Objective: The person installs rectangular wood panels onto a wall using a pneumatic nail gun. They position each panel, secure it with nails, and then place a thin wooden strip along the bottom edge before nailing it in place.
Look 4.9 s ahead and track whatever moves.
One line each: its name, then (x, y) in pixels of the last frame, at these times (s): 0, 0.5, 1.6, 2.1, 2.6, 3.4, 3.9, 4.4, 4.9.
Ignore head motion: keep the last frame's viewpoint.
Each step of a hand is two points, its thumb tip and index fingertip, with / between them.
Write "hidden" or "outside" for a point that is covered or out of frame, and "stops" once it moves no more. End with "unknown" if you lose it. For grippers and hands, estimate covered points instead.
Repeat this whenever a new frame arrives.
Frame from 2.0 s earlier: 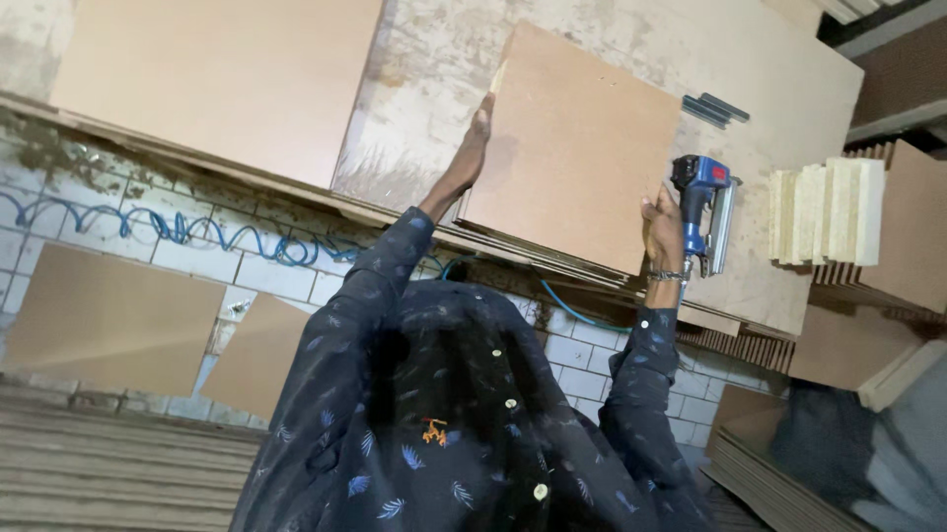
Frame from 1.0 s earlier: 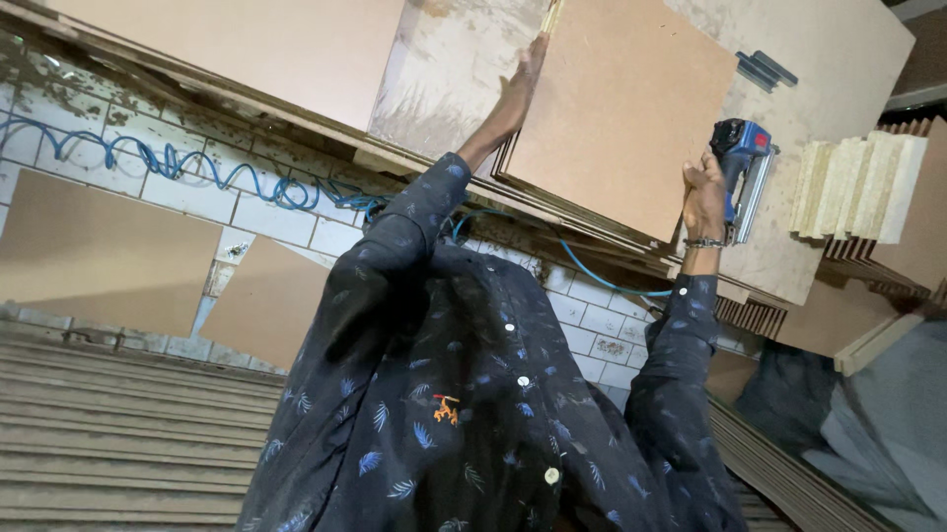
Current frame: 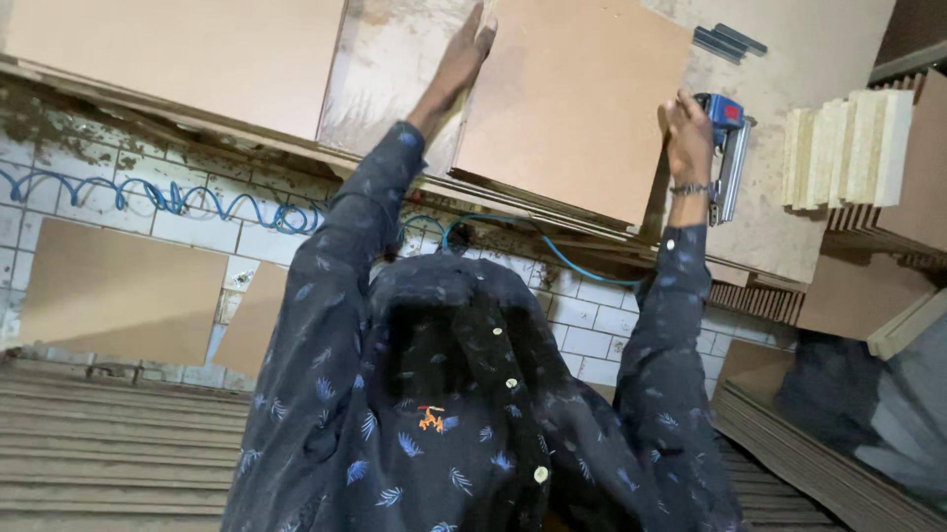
square brown wood panel: (574, 92) (569, 97) (569, 100) (556, 91) (548, 90) (566, 115) stops
pale wooden strip: (892, 148) (892, 148) (892, 148) (892, 148) (892, 148) (867, 173) (582, 125) (549, 186) (547, 266)
left hand: (508, 6)/outside (515, 22)/outside (485, 37)/outside (522, 194)/(551, 164) (518, 199)/(547, 166) (854, 467)/(892, 476) (743, 508)/(819, 530) (533, 219)/(553, 174) (491, 285)/(514, 249)
right hand: (662, 90)/(669, 68) (647, 81)/(650, 55) (644, 96)/(670, 86) (597, 28)/outside (599, 26)/(614, 10) (831, 193)/(850, 182) (588, 171)/(593, 144) (558, 222)/(556, 199) (539, 285)/(545, 273)

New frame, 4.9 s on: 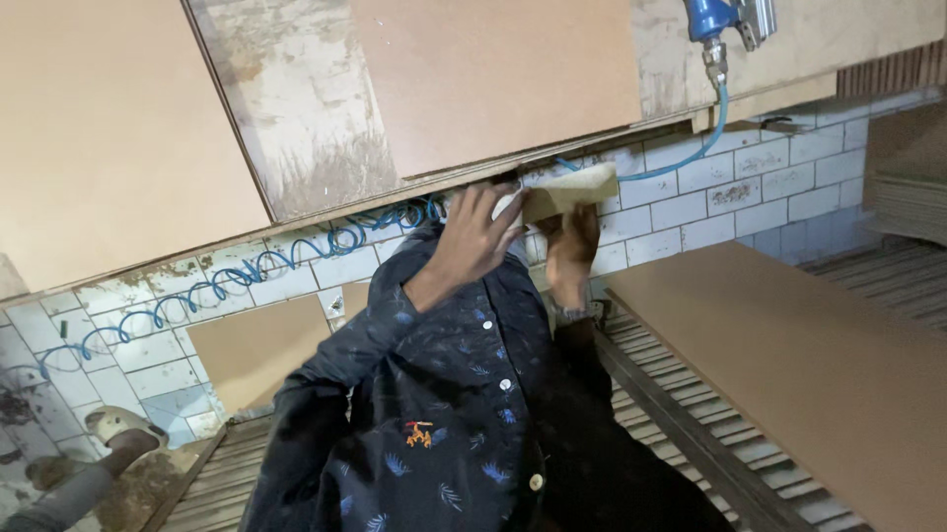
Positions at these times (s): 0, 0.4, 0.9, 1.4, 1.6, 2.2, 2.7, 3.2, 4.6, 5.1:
square brown wood panel: (496, 52) (496, 52) (498, 35) (495, 41) (499, 47) (492, 19) (487, 10) (498, 25) outside outside
blue pneumatic nail gun: (725, 18) (725, 18) (725, 18) (725, 18) (725, 18) (725, 18) outside (602, 105) outside outside
pale wooden strip: (562, 192) (550, 162) (531, 147) (533, 149) (530, 152) hidden hidden hidden hidden hidden
left hand: (522, 232)/(525, 186) (441, 162)/(458, 139) (457, 180)/(472, 141) (439, 176)/(470, 145) (439, 179)/(470, 147) (453, 187)/(470, 152) (486, 164)/(481, 129) (496, 162)/(496, 120) (527, 122)/(546, 74) (508, 88)/(521, 51)
right hand: (574, 203)/(577, 184) (575, 166)/(575, 162) (564, 140)/(580, 129) (577, 118)/(586, 122) (578, 127)/(584, 126) (678, 23)/outside outside (649, 90)/(658, 126) outside outside

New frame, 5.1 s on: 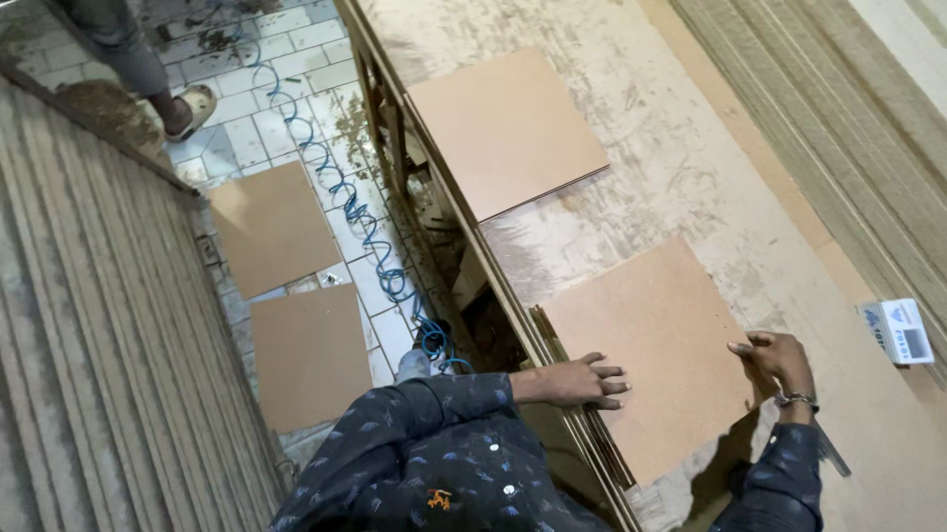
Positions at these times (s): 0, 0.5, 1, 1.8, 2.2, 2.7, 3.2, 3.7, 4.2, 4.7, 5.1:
square brown wood panel: (506, 133) (506, 133) (506, 133) (506, 133) (506, 133) (506, 133) (506, 133) (501, 141) (680, 249) (686, 404) (680, 385)
left hand: (595, 404)/(624, 407) (579, 411)/(626, 402) (604, 401)/(629, 402) (582, 393)/(623, 386) (581, 394)/(622, 383) (579, 391)/(620, 378) (591, 394)/(609, 383) (505, 240)/(508, 205) (576, 291)/(621, 275) (552, 422)/(593, 426) (543, 372)/(571, 322)
right hand: (719, 341)/(733, 335) (721, 338)/(741, 330) (723, 338)/(746, 326) (718, 327)/(754, 349) (713, 331)/(728, 343) (707, 327)/(723, 338) (708, 330)/(726, 335) (726, 460)/(751, 457) (722, 462)/(706, 401) (701, 522)/(721, 495) (658, 474)/(698, 471)

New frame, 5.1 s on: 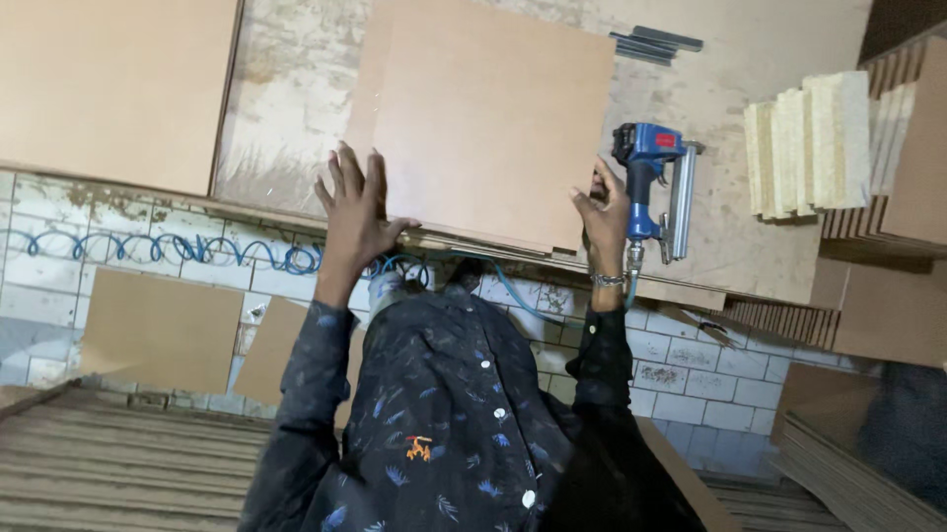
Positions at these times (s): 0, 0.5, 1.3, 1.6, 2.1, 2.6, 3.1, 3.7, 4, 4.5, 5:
left hand: (414, 225)/(384, 165) (398, 223)/(370, 175) (402, 230)/(353, 176) (405, 236)/(359, 179) (409, 240)/(367, 186) (415, 232)/(375, 180) (369, 107)/(376, 86) (359, 103)/(391, 76) (370, 108)/(403, 79) (369, 114)/(404, 88) (357, 103)/(393, 74)
right hand: (568, 194)/(593, 158) (562, 200)/(585, 166) (562, 208)/(584, 174) (566, 208)/(586, 174) (574, 200)/(590, 170) (576, 196)/(596, 160) (583, 169)/(587, 150) (597, 173)/(595, 154) (607, 178)/(608, 158) (606, 180)/(607, 162) (609, 166)/(611, 154)

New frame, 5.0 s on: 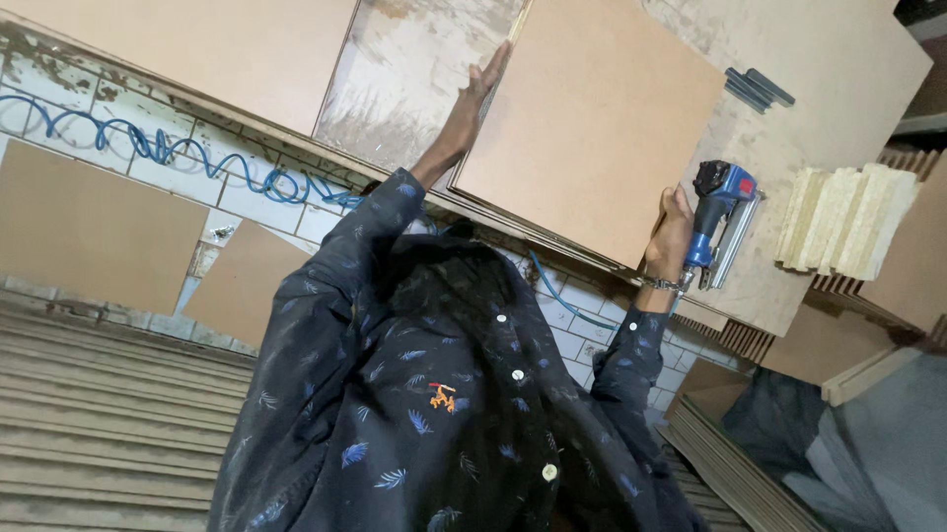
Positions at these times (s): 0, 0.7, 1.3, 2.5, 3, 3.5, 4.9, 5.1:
square brown wood panel: (595, 118) (594, 121) (587, 122) (569, 121) (606, 126) (612, 130) (582, 142) (580, 139)
pale wooden strip: (885, 226) (885, 226) (885, 226) (890, 229) (546, 221) (581, 230) hidden hidden
left hand: (479, 64)/(510, 36) (491, 214)/(450, 121) (482, 213)/(450, 122) (469, 202)/(492, 168) (517, 196)/(537, 155) (513, 214)/(544, 194) (489, 208)/(519, 191) (488, 207)/(515, 189)
right hand: (670, 186)/(669, 172) (661, 178)/(654, 166) (657, 179)/(664, 173) (867, 246)/(884, 239) (570, 261)/(570, 238) (619, 262)/(625, 256) (616, 245)/(619, 236) (614, 248)/(614, 237)

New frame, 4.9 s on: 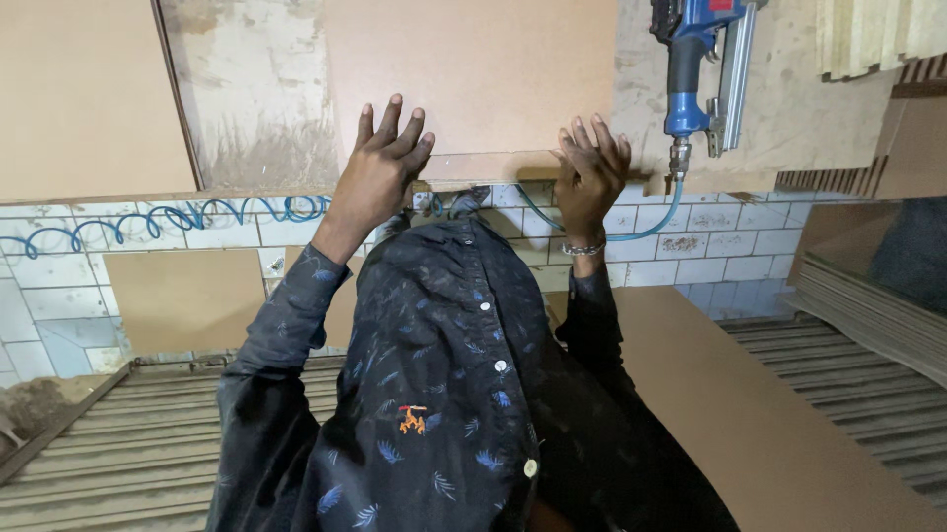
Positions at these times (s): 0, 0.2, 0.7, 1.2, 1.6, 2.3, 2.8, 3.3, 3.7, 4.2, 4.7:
square brown wood panel: (471, 52) (468, 50) (482, 21) outside (525, 13) (528, 14) outside (491, 19) outside outside (505, 11)
blue pneumatic nail gun: (698, 59) (698, 59) (708, 35) (771, 64) (612, 126) (587, 119) (729, 3) (708, 20) stops
left hand: (411, 167)/(431, 136) (410, 167)/(427, 136) (431, 144)/(442, 114) (463, 135)/(479, 102) (474, 142)/(486, 107) (481, 141)/(492, 103) (520, 122)/(482, 71) (436, 178)/(394, 106) (429, 154)/(391, 106) (427, 153)/(393, 119) (441, 161)/(372, 87)
right hand: (563, 144)/(562, 134) (564, 147)/(558, 137) (662, 40)/(750, 10) (817, 42)/(745, 78) (640, 105)/(646, 164) (623, 111)/(633, 157) (727, 5)/(742, 21) (616, 57)/(633, 24) (614, 13)/outside (621, 12)/outside (624, 9)/outside

